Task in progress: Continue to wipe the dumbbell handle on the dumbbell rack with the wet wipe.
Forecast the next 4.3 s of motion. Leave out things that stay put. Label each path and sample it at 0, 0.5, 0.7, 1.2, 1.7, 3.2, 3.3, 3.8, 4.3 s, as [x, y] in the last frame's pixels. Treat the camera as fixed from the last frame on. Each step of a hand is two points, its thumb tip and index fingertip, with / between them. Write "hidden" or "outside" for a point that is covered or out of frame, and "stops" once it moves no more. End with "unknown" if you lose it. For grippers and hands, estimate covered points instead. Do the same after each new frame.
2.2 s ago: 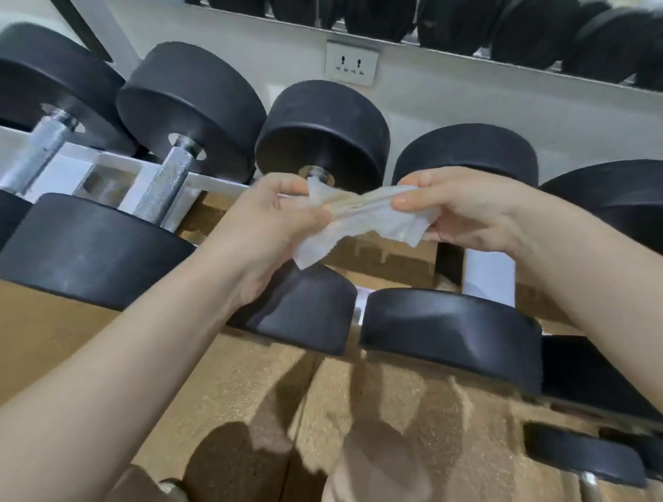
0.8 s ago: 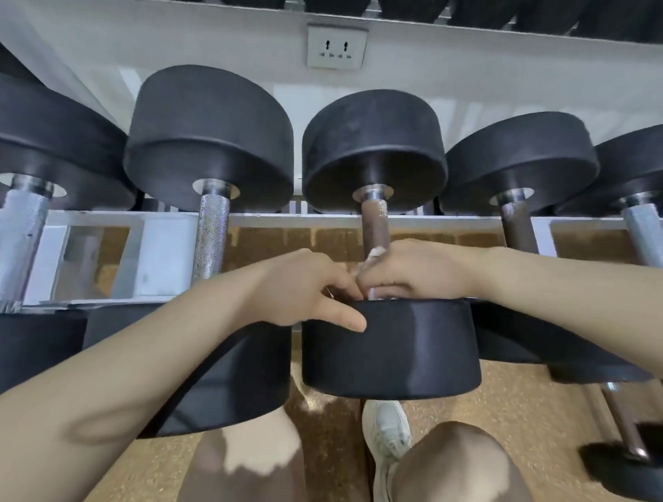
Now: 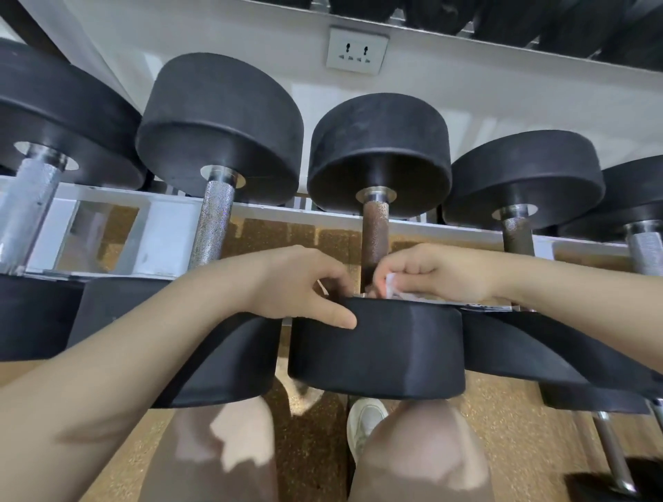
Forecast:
white wet wipe: [394, 285] [374, 226] [385, 287] [377, 259] [401, 223] [344, 207] [345, 214] [350, 249] hidden
right hand: [380, 288]/[385, 305] [372, 226]/[370, 231] [378, 299]/[377, 307] [381, 269]/[378, 276] [423, 223]/[411, 211] [364, 205]/[366, 214] [357, 227]/[359, 227] [354, 238]/[340, 254] [354, 292]/[350, 295]

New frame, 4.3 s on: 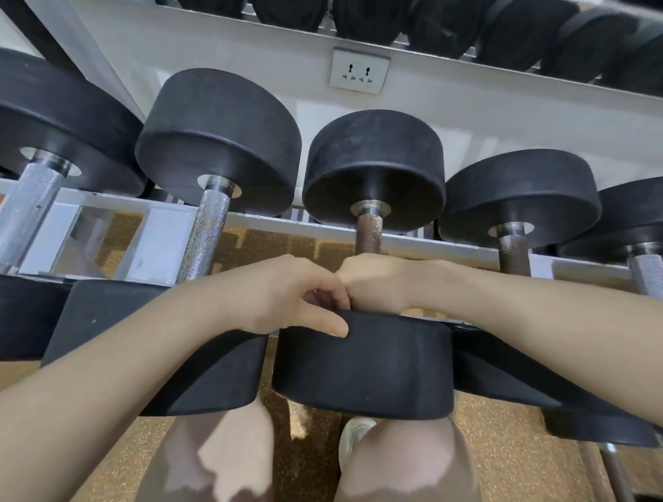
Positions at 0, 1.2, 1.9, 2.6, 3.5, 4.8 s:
white wet wipe: hidden [391, 277] [393, 230] [372, 223] hidden [345, 260]
left hand: [350, 328]/[355, 314] [351, 327]/[357, 316] [351, 328]/[356, 315] [352, 328]/[357, 315] [350, 326]/[354, 317] [235, 314]/[251, 288]
right hand: [344, 305]/[340, 309] [389, 275]/[371, 269] [396, 232]/[386, 226] [374, 212]/[366, 208] [338, 278]/[356, 290] [348, 235]/[340, 234]

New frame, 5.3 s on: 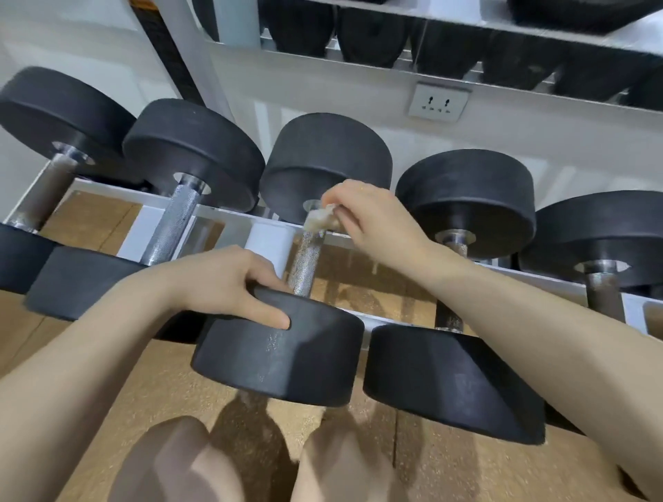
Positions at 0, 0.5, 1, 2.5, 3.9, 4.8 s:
white wet wipe: [321, 219] [295, 277] [301, 219] hidden [323, 290] [335, 253]
left hand: [295, 336]/[298, 319] [289, 327]/[299, 305] [292, 325]/[300, 299] [252, 308]/[272, 288] [264, 312]/[263, 296] [258, 289]/[269, 277]
right hand: [342, 209]/[328, 211] [305, 276]/[296, 280] [316, 221]/[299, 221] [275, 283]/[281, 291] [328, 294]/[313, 286] [332, 260]/[315, 252]

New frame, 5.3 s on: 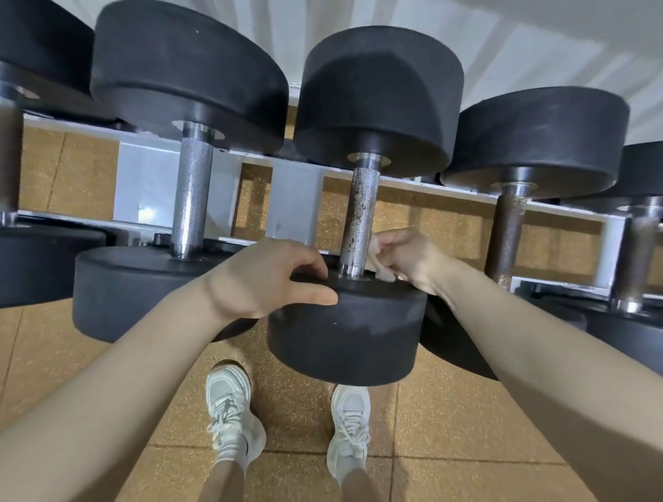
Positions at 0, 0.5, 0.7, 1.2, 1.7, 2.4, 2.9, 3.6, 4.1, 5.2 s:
white wet wipe: [380, 263] [380, 196] [381, 265] [378, 219] [383, 194] [346, 216] hidden hidden [361, 274] [381, 191]
right hand: [385, 269]/[377, 266] [366, 201]/[351, 182] [383, 276]/[370, 258] [376, 223]/[372, 205] [377, 192]/[379, 182] [369, 229]/[355, 226] [381, 205]/[356, 194] [379, 224]/[351, 206] [401, 287]/[378, 288] [378, 188]/[369, 181]

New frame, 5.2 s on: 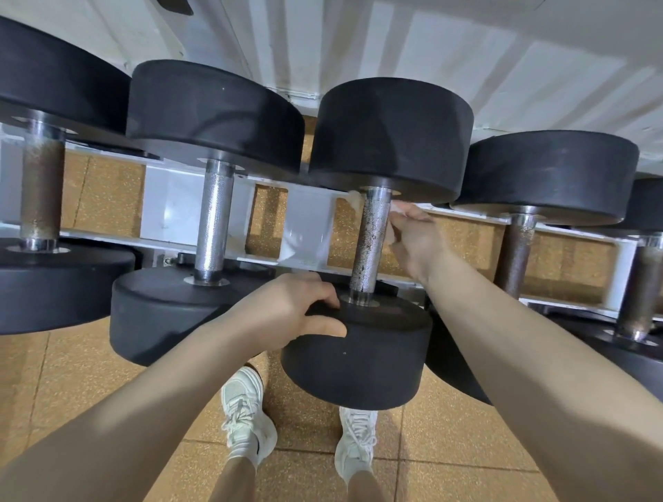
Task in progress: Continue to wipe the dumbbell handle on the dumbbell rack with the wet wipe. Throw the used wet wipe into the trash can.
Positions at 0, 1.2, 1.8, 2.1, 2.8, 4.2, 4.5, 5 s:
white wet wipe: [390, 219] [385, 223] hidden hidden [382, 290] hidden hidden hidden
right hand: [387, 216]/[378, 210] [393, 220]/[387, 215] [385, 244]/[369, 235] [377, 253]/[348, 237] [377, 276]/[351, 272] unknown

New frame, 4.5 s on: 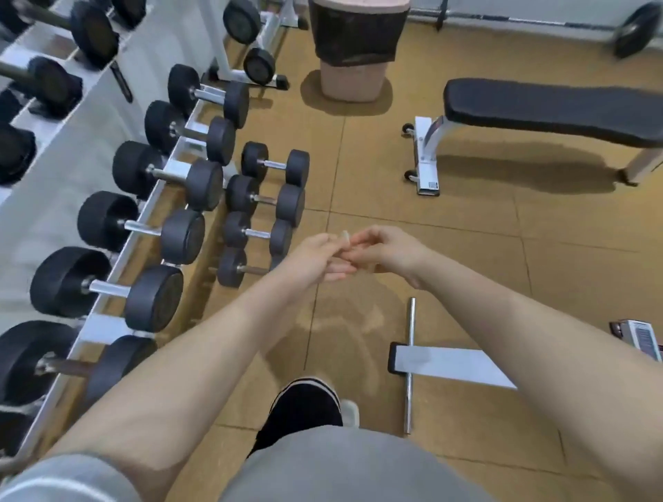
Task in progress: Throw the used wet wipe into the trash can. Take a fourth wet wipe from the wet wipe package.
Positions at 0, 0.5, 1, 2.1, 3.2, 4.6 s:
white wet wipe: [345, 242] [396, 68] outside hidden hidden hidden
left hand: [347, 238]/[354, 244] [393, 64]/[397, 63] outside outside outside [624, 211]/[623, 230]
right hand: [344, 254]/[344, 245] [394, 70]/[395, 62] outside outside outside [616, 244]/[614, 260]

